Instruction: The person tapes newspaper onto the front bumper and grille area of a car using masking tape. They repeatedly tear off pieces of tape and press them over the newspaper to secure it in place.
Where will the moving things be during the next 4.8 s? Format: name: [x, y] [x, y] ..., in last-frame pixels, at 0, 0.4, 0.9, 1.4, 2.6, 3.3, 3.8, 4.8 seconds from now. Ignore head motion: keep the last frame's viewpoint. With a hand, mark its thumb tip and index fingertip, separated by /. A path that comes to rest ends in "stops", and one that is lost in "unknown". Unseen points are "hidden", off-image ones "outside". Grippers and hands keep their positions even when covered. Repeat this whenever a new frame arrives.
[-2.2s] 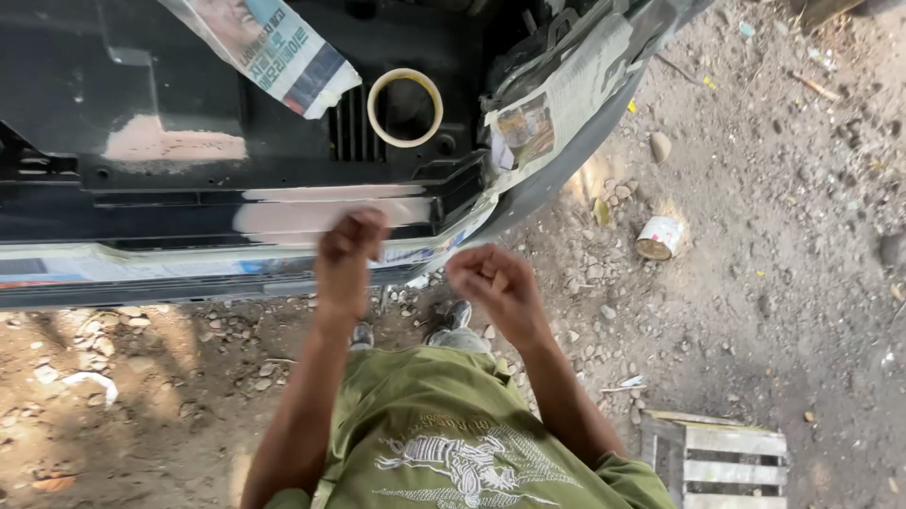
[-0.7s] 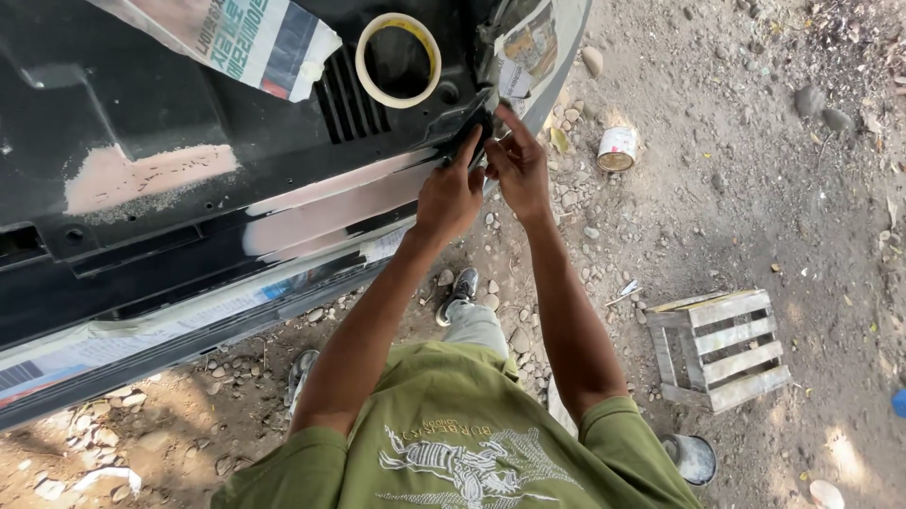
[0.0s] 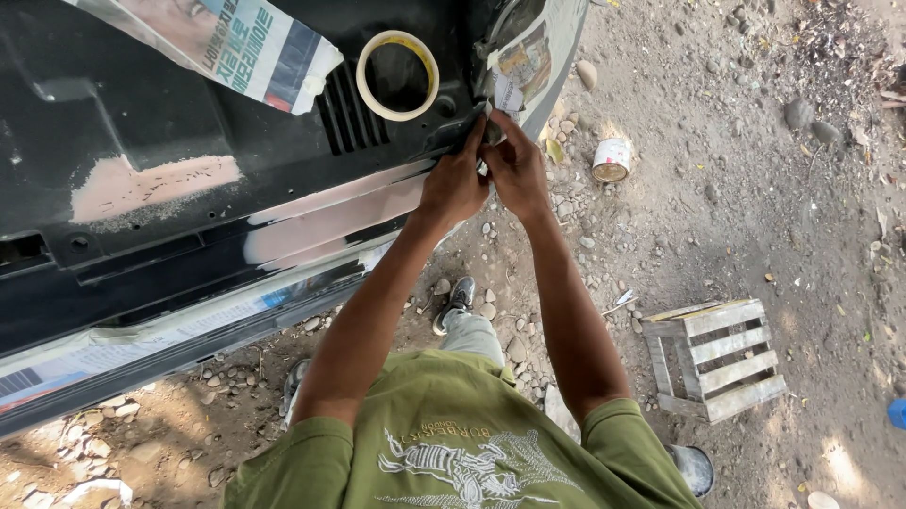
roll of masking tape: [398, 76] [398, 76] [398, 76] [398, 76] [431, 84] [508, 201] [506, 251] [514, 227]
left hand: [486, 178]/[475, 112] [473, 186]/[471, 120] [483, 183]/[471, 115] [494, 182]/[473, 110] [376, 146]/[373, 122] [463, 229]/[463, 215] [465, 262]/[462, 251] [473, 232]/[469, 228]
right hand: [487, 150]/[492, 112] [492, 151]/[505, 120] [496, 110]/[511, 99] [497, 102]/[514, 103] [421, 141]/[423, 116] [469, 250]/[474, 227] [469, 286]/[469, 265] [485, 239]/[489, 243]

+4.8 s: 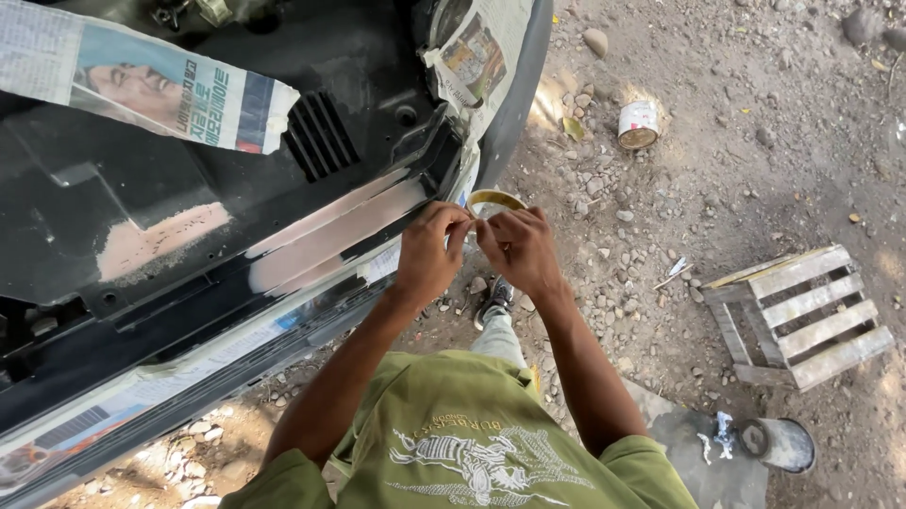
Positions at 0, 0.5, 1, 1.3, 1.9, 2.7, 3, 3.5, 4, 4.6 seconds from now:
roll of masking tape: [495, 209] [528, 195] [511, 154] [507, 136] [493, 142] [509, 162] [551, 180] [551, 185] [494, 208] [500, 232]
left hand: [468, 222]/[464, 219] [443, 183]/[440, 180] [423, 131]/[431, 121] [451, 203]/[441, 194] [456, 203]/[434, 135] [472, 205]/[445, 133] [487, 211]/[448, 143] [491, 189]/[442, 120] [470, 208]/[473, 189] [481, 250]/[477, 243]
right hand: [481, 226]/[487, 230] [489, 206]/[500, 170] [465, 152]/[481, 140] [457, 137]/[479, 118] [448, 144]/[465, 114] [469, 157]/[482, 122] [501, 165]/[532, 139] [522, 173]/[525, 188] [478, 236]/[477, 217] [477, 261]/[475, 243]

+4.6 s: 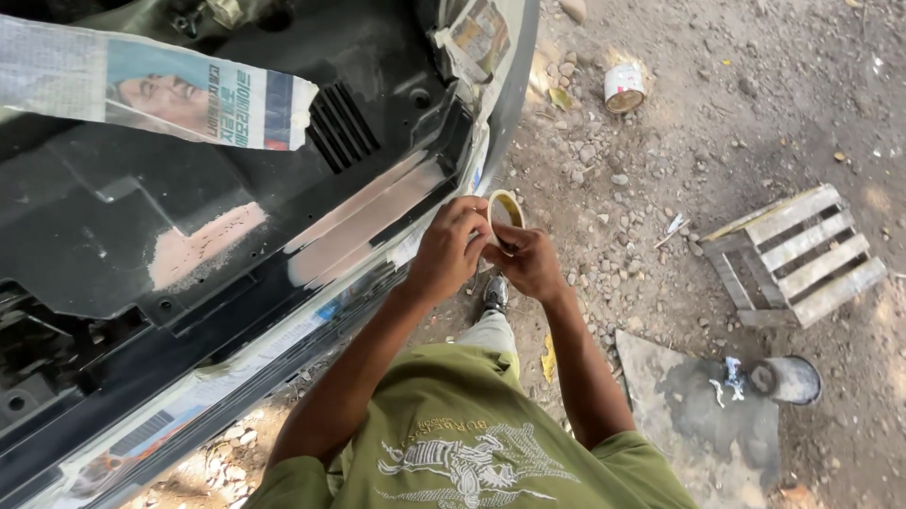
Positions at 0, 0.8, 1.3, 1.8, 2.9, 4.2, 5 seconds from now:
roll of masking tape: [504, 216] [503, 218] [509, 210] [500, 210] [502, 159] [487, 104] [544, 159]
left hand: [487, 236]/[483, 229] [480, 225]/[479, 218] [477, 219]/[474, 217] [474, 219]/[471, 217] [443, 183]/[455, 182] [478, 181]/[458, 139] [491, 182]/[441, 128]
right hand: [484, 247]/[481, 229] [493, 241]/[488, 238] [498, 224]/[505, 241] [493, 220]/[495, 232] [462, 181]/[485, 140] [460, 133]/[469, 99] [501, 184]/[531, 139]

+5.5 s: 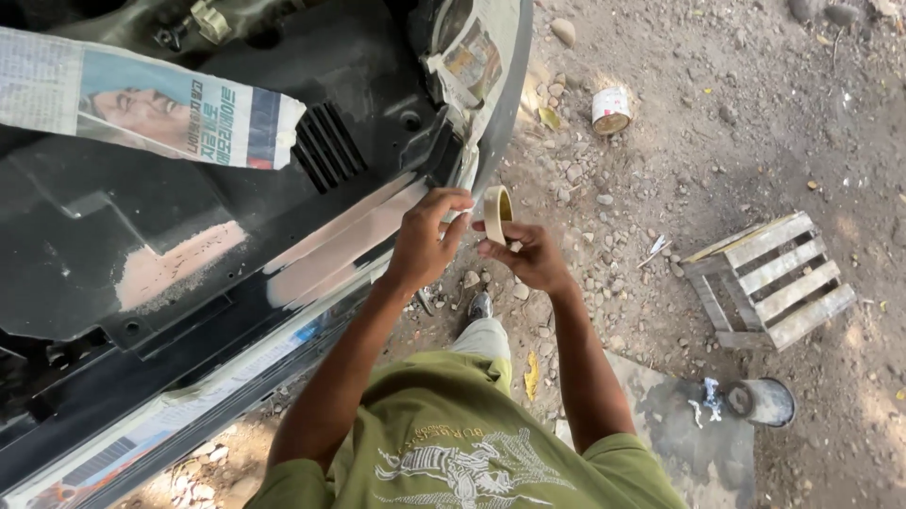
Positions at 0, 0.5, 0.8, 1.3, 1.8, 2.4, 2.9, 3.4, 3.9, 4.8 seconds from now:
roll of masking tape: [498, 216] [496, 238] [511, 220] [517, 240] [521, 198] [527, 151] [519, 157] stops
left hand: [464, 216]/[468, 203] [474, 232]/[469, 226] [479, 231]/[476, 223] [494, 230]/[481, 236] [423, 171]/[444, 170] [470, 188]/[460, 143] [469, 198]/[456, 142] [471, 198]/[459, 144] [477, 201]/[452, 138] [470, 202]/[458, 135]
right hand: [483, 249]/[478, 228] [477, 277]/[479, 265] [505, 232]/[500, 242] [522, 216]/[515, 232] [477, 213]/[491, 176] [473, 147]/[505, 132] [466, 146]/[499, 139] [471, 146]/[494, 147] [472, 151]/[495, 145] [468, 149]/[497, 140]

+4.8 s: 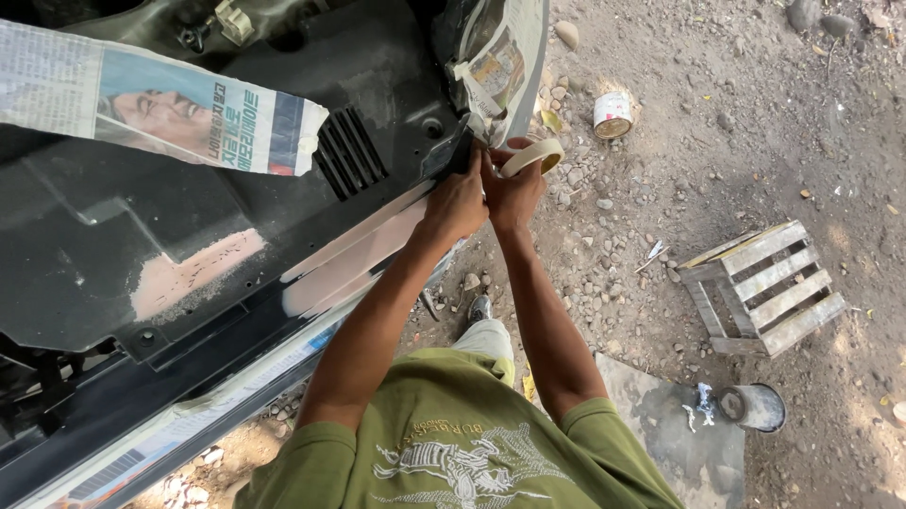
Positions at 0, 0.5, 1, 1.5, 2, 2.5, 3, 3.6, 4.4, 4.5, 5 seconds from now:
roll of masking tape: [532, 157] [534, 157] [532, 156] [538, 163] [543, 159] [523, 145] [526, 140] [521, 125] [556, 162] [562, 159] [539, 160]
left hand: [480, 203]/[471, 134] [485, 207]/[470, 133] [483, 207]/[477, 134] [486, 198]/[476, 134] [492, 185]/[492, 170] [490, 193]/[486, 186] [489, 199]/[470, 179] [516, 204]/[459, 167] [502, 204]/[465, 183] [502, 199]/[470, 180] [514, 203]/[481, 178]
right hand: [482, 149]/[511, 141] [482, 155]/[512, 138] [485, 154]/[505, 144] [498, 160]/[519, 142] [500, 172]/[510, 151] [488, 168]/[497, 158] [490, 171]/[501, 161] [486, 172]/[500, 158] [533, 182]/[537, 178] [536, 180]/[541, 176] [511, 179]/[514, 168]

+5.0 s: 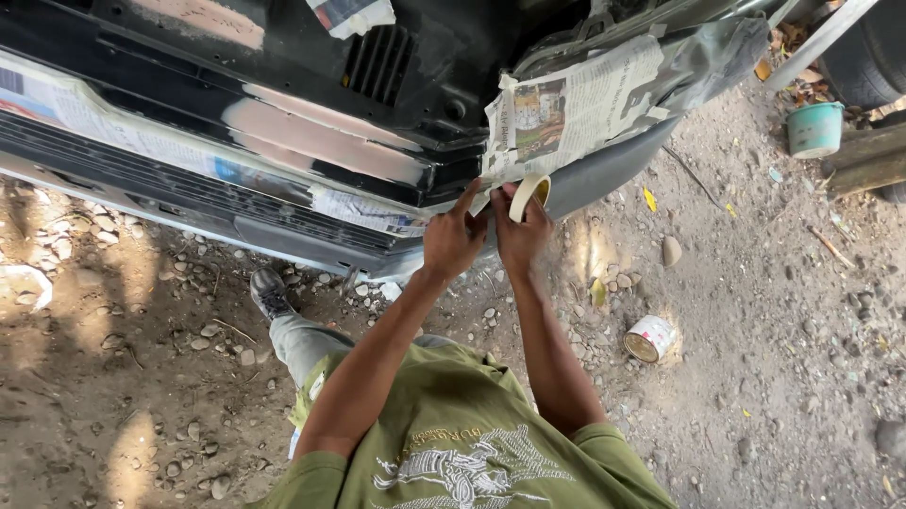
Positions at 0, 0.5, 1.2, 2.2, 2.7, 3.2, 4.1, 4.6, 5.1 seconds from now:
roll of masking tape: [529, 197] [516, 228] [532, 260] [630, 183] [571, 215] [534, 231] [500, 251] [500, 256] [530, 222]
left hand: [486, 220]/[476, 175] [466, 203]/[466, 180] [476, 179]/[475, 182] [477, 181]/[472, 180] [479, 201]/[471, 216] [526, 255]/[517, 228] [474, 253]/[470, 246] [469, 256]/[470, 250] [479, 262]/[480, 253]
right hand: [496, 191]/[506, 188] [494, 232]/[507, 230] [513, 264]/[523, 258] [595, 185]/[633, 174] [565, 240]/[560, 222] [530, 274]/[537, 256] [493, 294]/[510, 288] [497, 289]/[498, 275] [522, 240]/[539, 253]

